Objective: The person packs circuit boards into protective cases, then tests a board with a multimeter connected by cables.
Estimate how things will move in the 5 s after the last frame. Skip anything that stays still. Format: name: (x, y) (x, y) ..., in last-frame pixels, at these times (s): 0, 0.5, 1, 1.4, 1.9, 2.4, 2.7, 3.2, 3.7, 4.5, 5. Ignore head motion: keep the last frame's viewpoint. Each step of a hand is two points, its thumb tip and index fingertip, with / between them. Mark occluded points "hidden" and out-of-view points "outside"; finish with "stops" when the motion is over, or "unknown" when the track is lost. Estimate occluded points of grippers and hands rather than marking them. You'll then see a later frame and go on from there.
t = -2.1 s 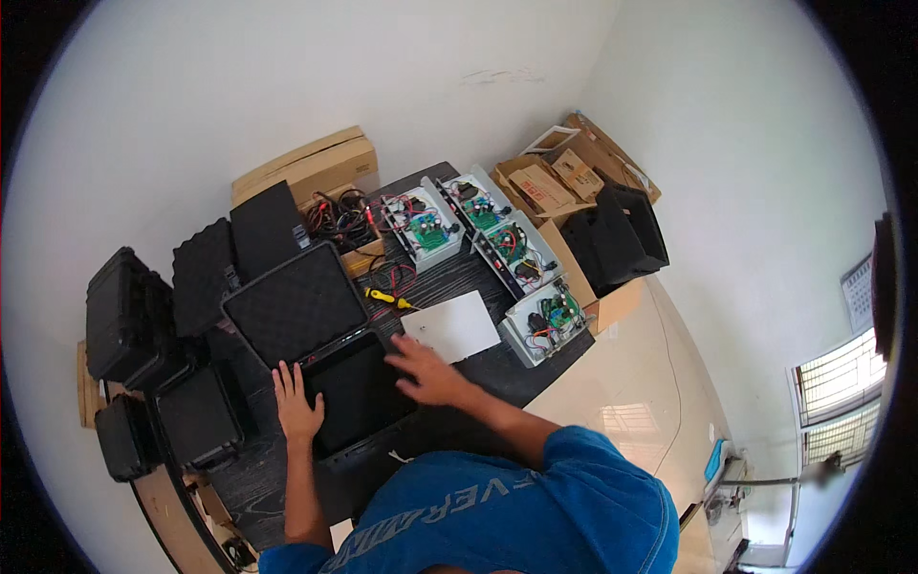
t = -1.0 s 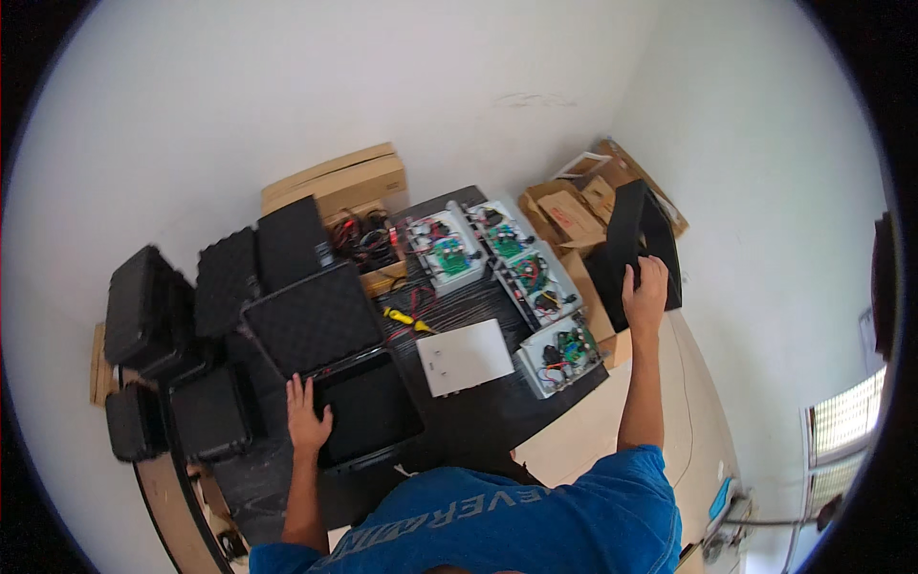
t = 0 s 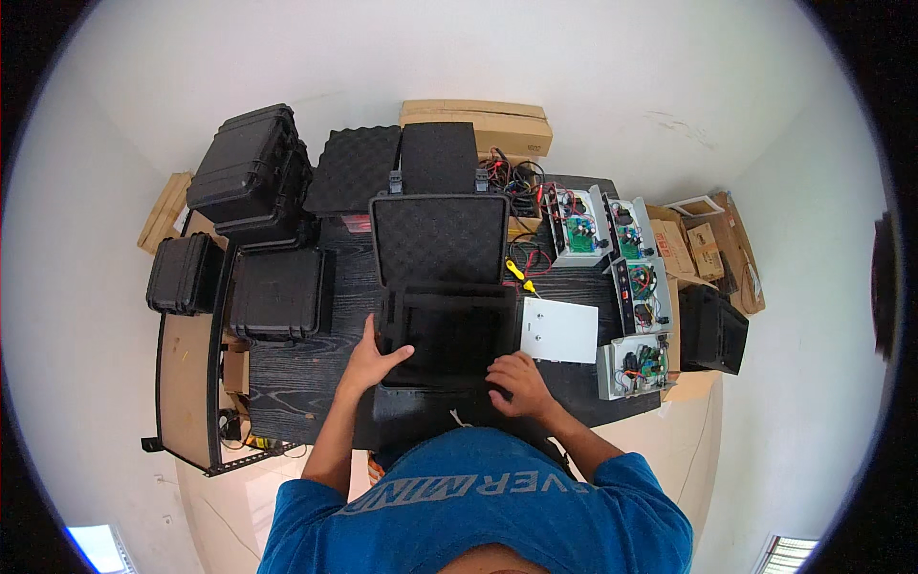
black foam frame insert: (450, 334) (445, 335) (445, 336) (443, 340) (442, 308) stops
white metal device enclosure: (559, 331) (559, 331) (559, 331) (559, 331) (559, 331) (559, 331) (559, 331) (559, 323) (460, 333) (446, 343) (448, 347)
left hand: (410, 348)/(368, 313) (397, 354)/(373, 307) (404, 356)/(382, 318) (416, 357)/(401, 317) (430, 338)/(425, 306) (461, 319)/(459, 307) (457, 321)/(454, 304) (406, 344)/(404, 328) stops
right hand: (496, 390)/(490, 378) (506, 338)/(504, 300) (496, 339)/(497, 305) (470, 357)/(475, 316) (528, 346)/(542, 299) (533, 359)/(547, 307) (545, 368)/(547, 307) (561, 359)/(558, 301) (483, 371)/(456, 290) (449, 374)/(430, 312) (445, 379)/(423, 328)

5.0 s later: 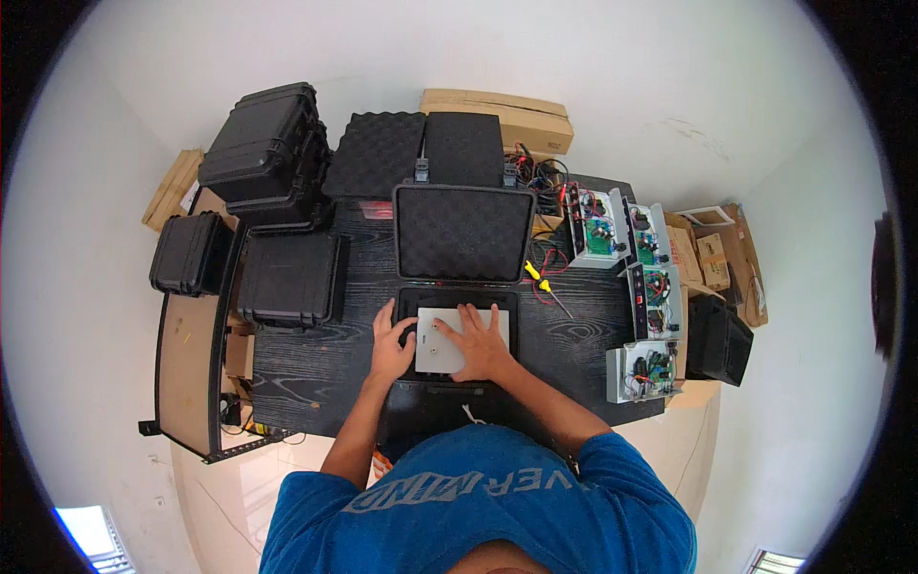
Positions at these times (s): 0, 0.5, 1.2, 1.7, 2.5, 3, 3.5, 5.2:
long black power cable: (546, 255) (546, 255) (546, 255) (546, 255) (546, 255) (546, 245) (545, 270) (585, 186)
left hand: (411, 334)/(416, 318) (439, 358)/(433, 326) (443, 398)/(434, 323) (446, 392)/(435, 324) (454, 392)/(449, 341) (446, 364)/(436, 323) stops
right hand: (456, 374)/(437, 321) (482, 392)/(486, 377) (482, 376)/(484, 361) (482, 377)/(483, 361) (487, 366)/(488, 348) (550, 243)/(558, 234) (543, 270)/(542, 265) (623, 174)/(620, 164)

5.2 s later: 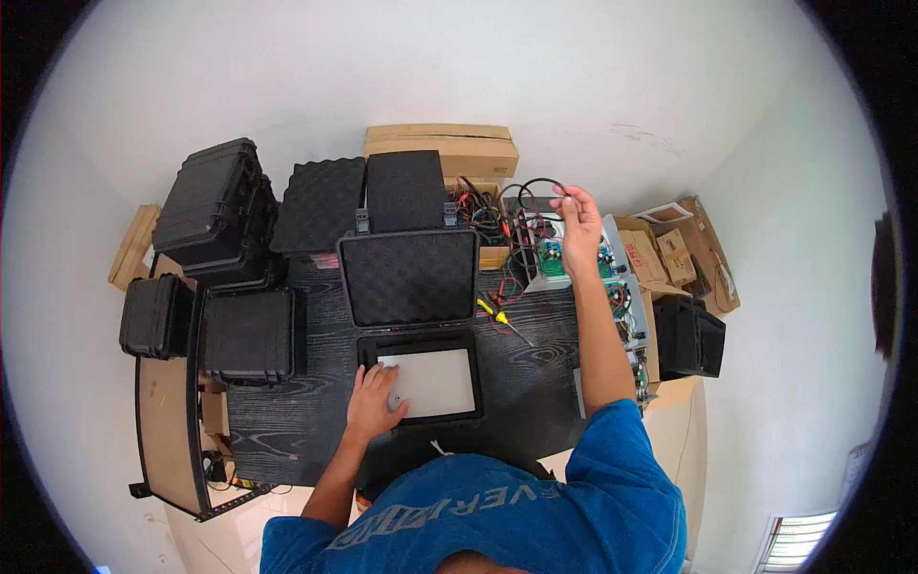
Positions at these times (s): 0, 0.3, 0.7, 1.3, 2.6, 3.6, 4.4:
long black power cable: (528, 215) (532, 263) (527, 329) (529, 330) (533, 352) (465, 388) (442, 382)
left hand: (406, 402)/(396, 368) (419, 385)/(414, 359) (471, 370)/(473, 346) (496, 305)/(504, 285) (478, 337)/(480, 347) (421, 358)/(437, 312) (460, 399)/(470, 414)
right hand: (566, 197)/(563, 187) (581, 237)/(574, 228) (561, 289)/(550, 284) (558, 313)/(548, 305) (614, 304)/(606, 296) (501, 382)/(493, 374) (462, 340)/(461, 333)

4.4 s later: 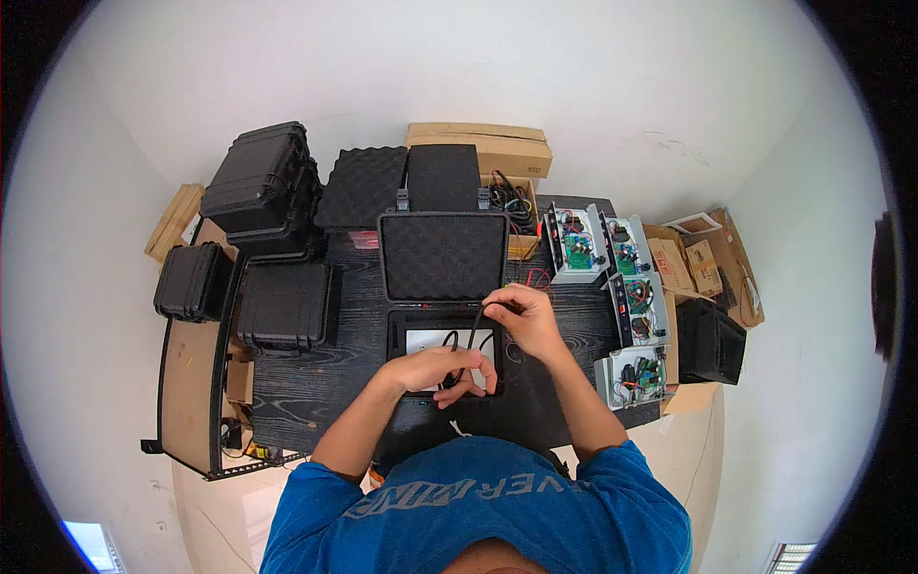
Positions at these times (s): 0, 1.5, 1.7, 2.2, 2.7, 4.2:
long black power cable: (465, 349) (429, 325) (424, 316) (460, 349) (418, 312) (440, 361)
left hand: (480, 362)/(489, 381) (427, 313)/(440, 266) (414, 290)/(411, 244) (466, 333)/(479, 367) (424, 291)/(433, 250) (442, 379)/(457, 395)
right hand: (487, 310)/(486, 304) (470, 324)/(459, 328) (477, 332)/(466, 332) (497, 307)/(493, 311) (467, 340)/(455, 333) (465, 355)/(464, 355)

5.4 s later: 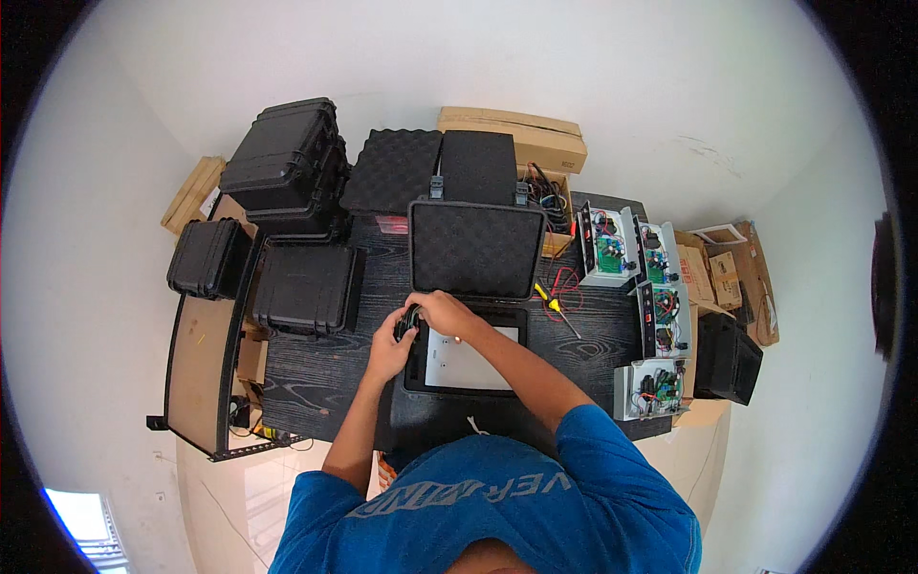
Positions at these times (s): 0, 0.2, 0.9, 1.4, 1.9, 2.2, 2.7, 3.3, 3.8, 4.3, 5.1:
long black power cable: (407, 321) (413, 322) (424, 324) (418, 321) (425, 311) (448, 309) (455, 311) (452, 312) (444, 315) (448, 315) (455, 315)
left hand: (414, 328)/(410, 308) (415, 326)/(412, 306) (427, 332)/(423, 305) (417, 329)/(413, 307) (420, 315)/(418, 303) (431, 318)/(427, 313) (428, 321)/(431, 316) (435, 325)/(434, 316) (418, 340)/(412, 320) (426, 327)/(418, 311) (433, 326)/(423, 311)
right hand: (424, 312)/(414, 305) (424, 311)/(415, 306) (430, 309)/(425, 302) (427, 313)/(427, 305) (445, 311)/(440, 303) (478, 309)/(475, 299) (487, 322)/(483, 313) (471, 329)/(466, 313) (483, 324)/(485, 315) stops

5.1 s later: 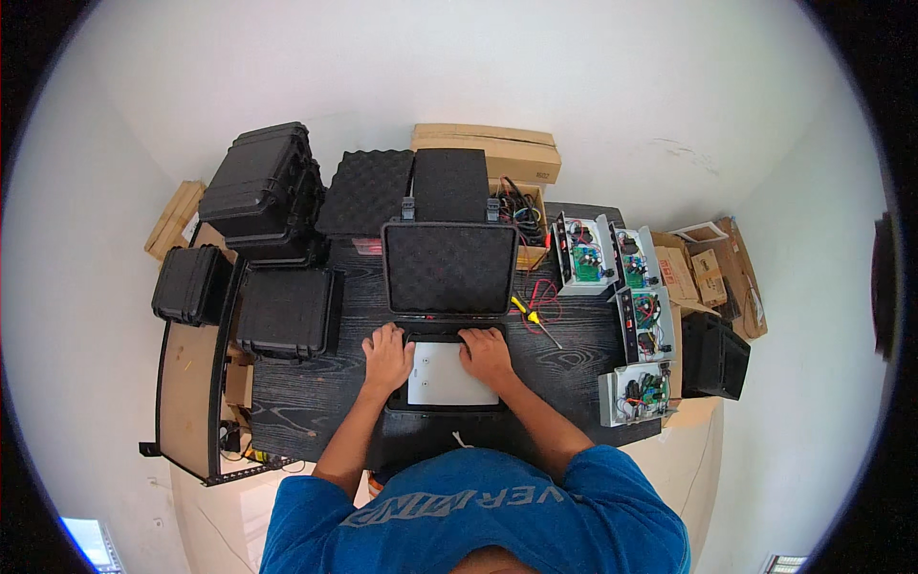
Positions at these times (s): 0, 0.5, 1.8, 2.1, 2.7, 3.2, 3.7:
short black cable with red wire ends: hidden hidden (521, 195) (556, 177) (480, 322) (477, 369) (437, 328)
right hand: (463, 346)/(463, 331) (484, 324)/(483, 320) (549, 192)/(545, 183) (591, 184)/(585, 173) (530, 324)/(523, 314) (479, 392)/(465, 366) (452, 334)/(447, 324)

